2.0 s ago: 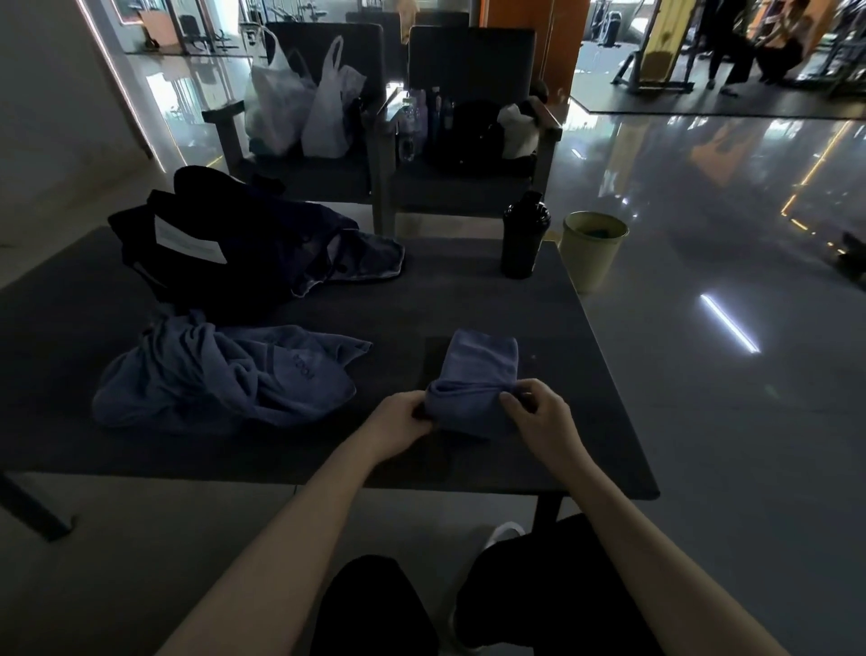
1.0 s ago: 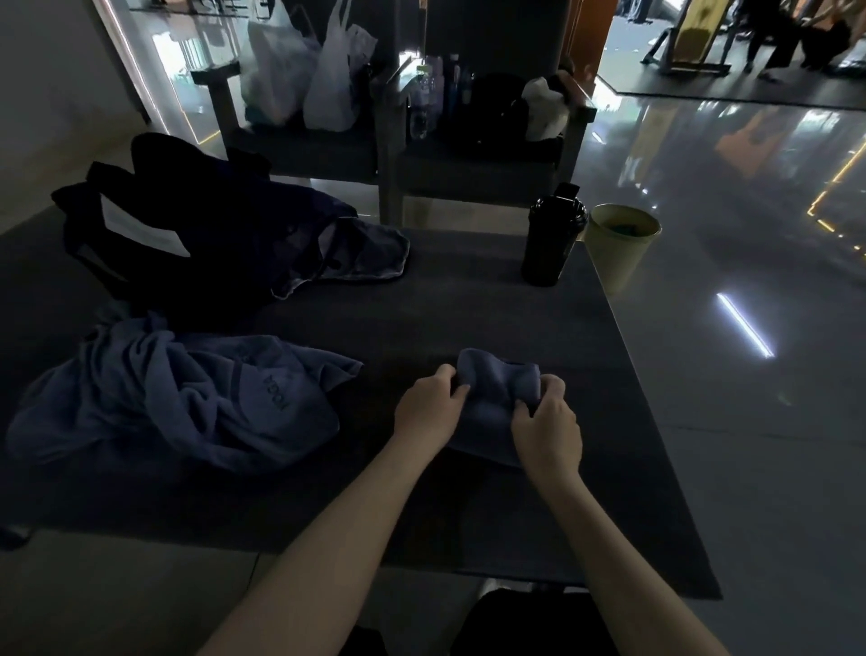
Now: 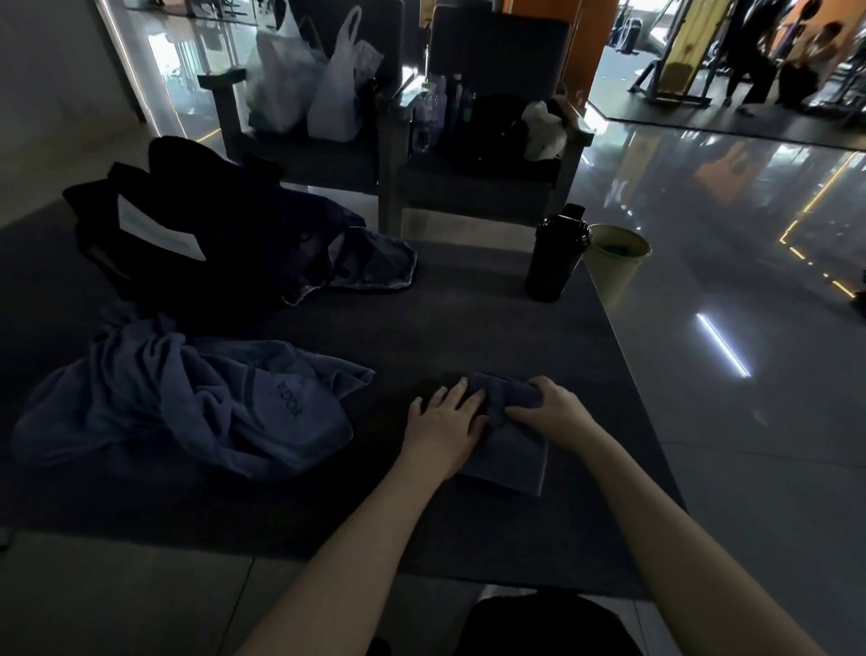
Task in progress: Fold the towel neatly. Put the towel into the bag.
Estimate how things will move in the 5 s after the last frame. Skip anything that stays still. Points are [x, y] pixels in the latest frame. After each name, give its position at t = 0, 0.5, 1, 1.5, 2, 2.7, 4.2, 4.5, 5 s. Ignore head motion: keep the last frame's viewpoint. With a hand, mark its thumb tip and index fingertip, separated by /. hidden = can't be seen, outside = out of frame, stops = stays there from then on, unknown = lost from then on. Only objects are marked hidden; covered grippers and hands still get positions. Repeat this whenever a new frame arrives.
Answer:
blue towel: [509, 433] [451, 409] [327, 374] [299, 284] [302, 211] [213, 143] [219, 175] [230, 180] [224, 180]
navy duffel bag: [221, 239] [221, 239] [221, 239] [221, 239] [224, 210] [216, 193] [217, 204] [227, 214] [220, 215]
left hand: [482, 412]/[481, 385] [427, 410]/[417, 390] [296, 372]/[290, 347] [234, 264]/[237, 253] [207, 237]/[211, 215] [143, 126]/[150, 132] [218, 94]/[217, 108] [212, 112]/[214, 124] [184, 192]/[209, 198]
right hand: [506, 412]/[525, 388] [469, 409]/[459, 362] [329, 383]/[324, 360] [321, 272]/[306, 252] [330, 183]/[319, 174] [243, 134]/[237, 121] [221, 180]/[220, 184] [206, 214]/[227, 198] [216, 212]/[244, 200]

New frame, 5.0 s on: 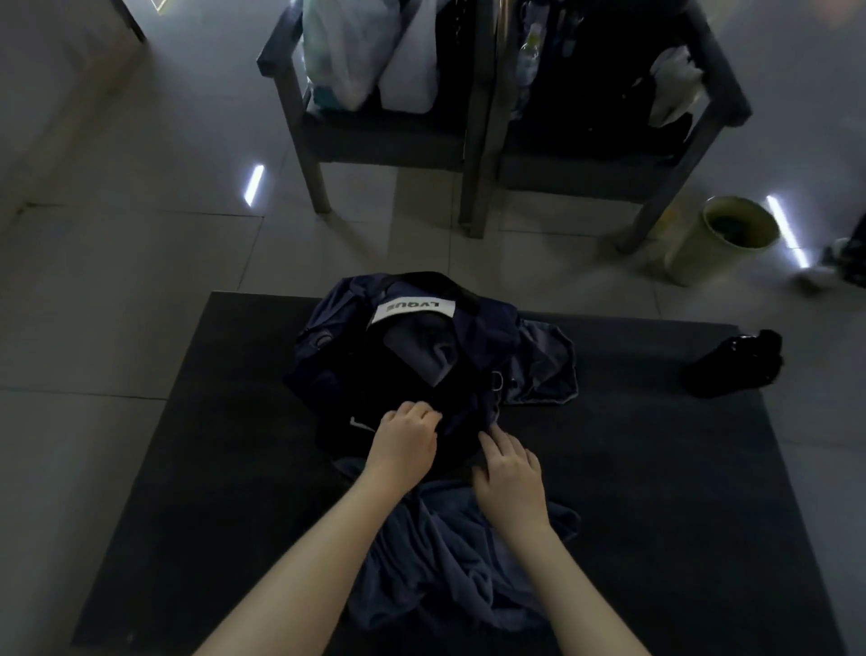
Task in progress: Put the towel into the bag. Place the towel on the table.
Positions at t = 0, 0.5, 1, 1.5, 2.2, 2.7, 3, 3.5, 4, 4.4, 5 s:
blue towel with lettering: [457, 555] [457, 555] [457, 555] [457, 555] [494, 562] [505, 576] [519, 595] [544, 596] [619, 591] [622, 556] [611, 508]
blue towel: [380, 576] [380, 576] [380, 576] [380, 576] [380, 576] [380, 576] [380, 576] [380, 576] [380, 576] [440, 562] [410, 534]
left hand: [434, 426]/[440, 407] [449, 563]/[437, 528] [449, 568]/[436, 532] [450, 565]/[439, 533] [450, 593]/[446, 600] [484, 581]/[472, 589] [507, 597]/[512, 589] [505, 607]/[509, 630] [555, 606]/[552, 578] [553, 597]/[533, 556] [533, 550]/[511, 514]
right hand: [477, 458]/[482, 420] [481, 586]/[495, 529] [494, 603]/[499, 543] [500, 590]/[499, 547] [547, 598]/[543, 569] [541, 597]/[536, 569] [521, 613]/[515, 594] [577, 622]/[591, 579] [696, 625]/[698, 608] [675, 587]/[692, 551] [635, 555]/[643, 512]

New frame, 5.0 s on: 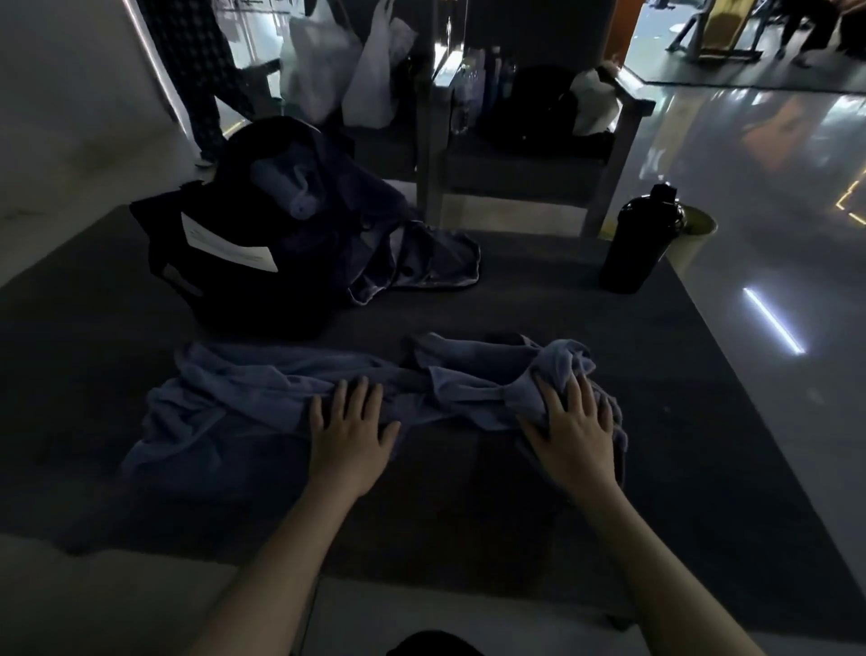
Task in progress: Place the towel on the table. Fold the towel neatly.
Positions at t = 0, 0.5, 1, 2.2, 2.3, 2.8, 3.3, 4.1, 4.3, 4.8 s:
blue towel with lettering: [507, 390] [523, 428] [563, 470] [612, 472] [625, 464] [595, 449] [603, 445] [589, 450] [586, 464] [578, 466]
blue towel: [250, 413] [259, 418] [282, 423] stops
left hand: [395, 416]/[375, 378] [409, 419]/[391, 393] [498, 436]/[435, 396] [499, 380]/[503, 321] [515, 369]/[517, 304] [540, 373]/[515, 329] [560, 441]/[547, 434] [534, 483]/[480, 490] [538, 455]/[519, 445] [555, 444]/[506, 424]
right hand: [523, 414]/[538, 376] [545, 463]/[558, 415] [631, 454]/[640, 483] [710, 348]/[700, 348] [731, 323]/[725, 327] [607, 381]/[619, 354] [680, 430]/[666, 423] [645, 464]/[681, 428] [639, 490]/[653, 447] [651, 468]/[653, 433]

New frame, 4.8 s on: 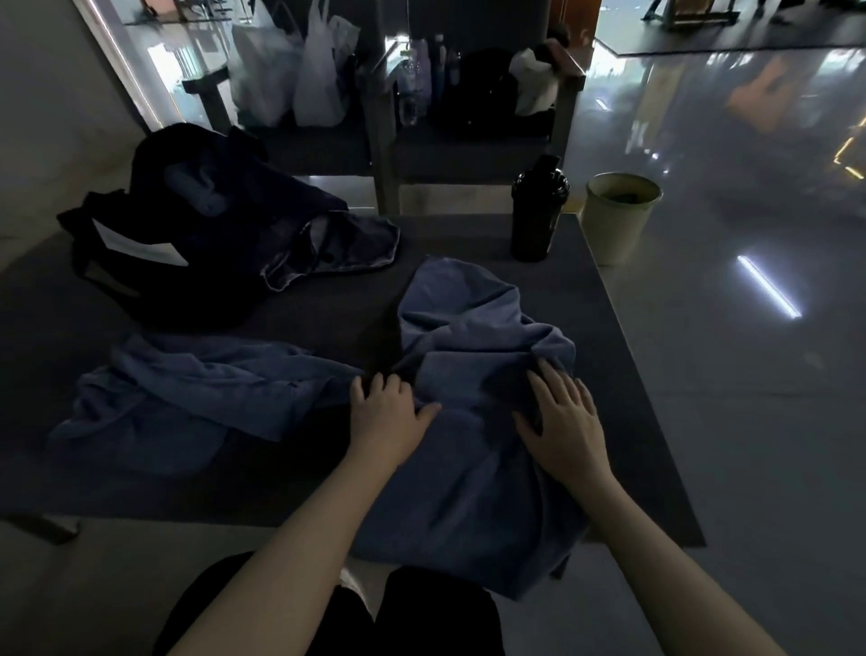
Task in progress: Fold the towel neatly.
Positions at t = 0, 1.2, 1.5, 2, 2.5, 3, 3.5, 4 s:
blue towel with lettering: [474, 419] [461, 394] [455, 401] [457, 415] [442, 421] [439, 416] [449, 439] [442, 434]
left hand: [435, 398]/[402, 386] [442, 381]/[431, 357] [424, 394]/[413, 373] [439, 468]/[434, 426] [507, 535]/[472, 466] [459, 476]/[457, 482] [418, 464]/[410, 457] [449, 495]/[426, 500]
right hand: [517, 412]/[533, 383] [506, 376]/[520, 357] [526, 433]/[526, 431] [504, 596]/[530, 491] [571, 518]/[559, 485] [572, 483]/[566, 471] [633, 502]/[609, 486] [528, 495]/[518, 494]

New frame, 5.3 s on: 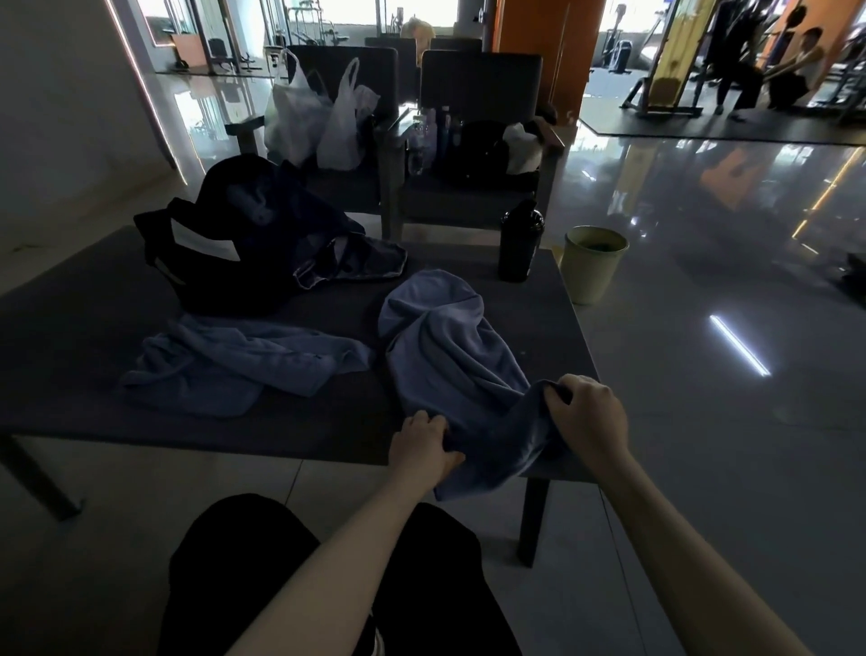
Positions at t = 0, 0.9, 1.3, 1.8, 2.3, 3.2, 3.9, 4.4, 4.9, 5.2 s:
blue towel with lettering: [464, 381] [449, 356] [446, 360] [449, 359] [454, 368] [444, 377] [442, 380] [443, 378] [450, 384] [454, 386]
left hand: [461, 448]/[443, 432] [374, 325]/[371, 327] [381, 358]/[368, 356] [384, 411]/[375, 420] [366, 398]/[356, 409] [424, 317]/[413, 308] [405, 292]/[387, 291] [433, 294]/[414, 298] [463, 306]/[464, 312] [468, 307]/[467, 313]
right hand: [552, 385]/[561, 406] [528, 341]/[524, 330] [528, 395]/[549, 375] [538, 412]/[539, 410] [549, 417]/[554, 423] [492, 346]/[499, 332] [496, 350]/[511, 343] [496, 347]/[510, 339] [496, 350]/[518, 330] [490, 321]/[489, 304]

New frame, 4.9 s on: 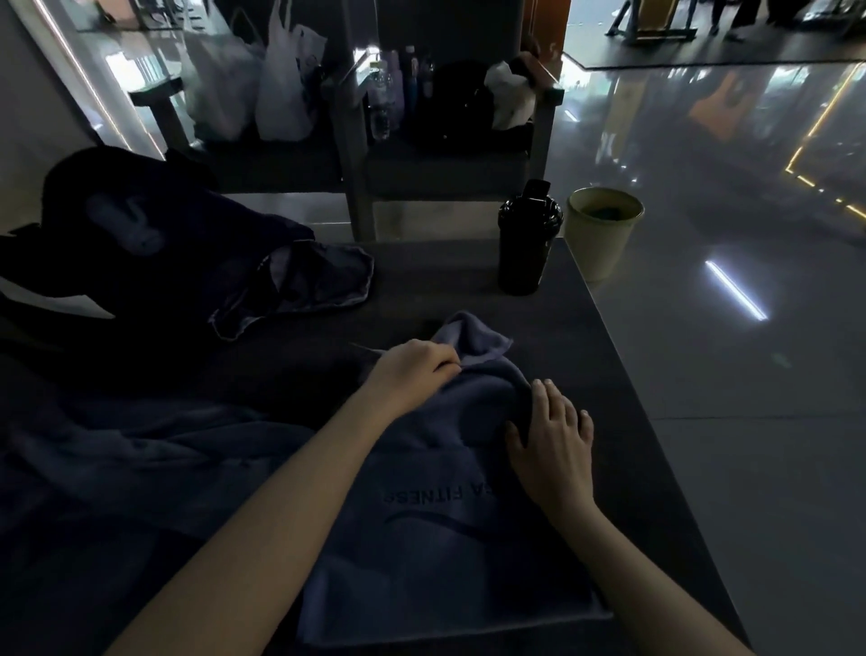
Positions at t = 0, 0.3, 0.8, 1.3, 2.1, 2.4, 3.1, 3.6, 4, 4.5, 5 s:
blue towel with lettering: [447, 480] [454, 491] [451, 457] [447, 445] [450, 503] [449, 497] [470, 473] [477, 525] [478, 529] [475, 504] [463, 443]
left hand: [457, 362]/[458, 365] [464, 369]/[464, 373] [358, 300]/[361, 302] [307, 263]/[322, 265] [350, 518]/[328, 532] [357, 494]/[340, 483] [414, 508]/[388, 452] [419, 638]/[385, 520] [343, 616]/[369, 558] [338, 499]/[332, 520] [340, 382]/[343, 396]
right hand: [510, 421]/[537, 382] [499, 379]/[493, 350] [552, 310]/[545, 310] [570, 295]/[557, 288] [575, 502]/[591, 514] [576, 493]/[576, 499] [549, 494]/[571, 443] outside/[577, 541] [639, 643]/[598, 582] [630, 514]/[625, 527] [583, 388]/[577, 416]

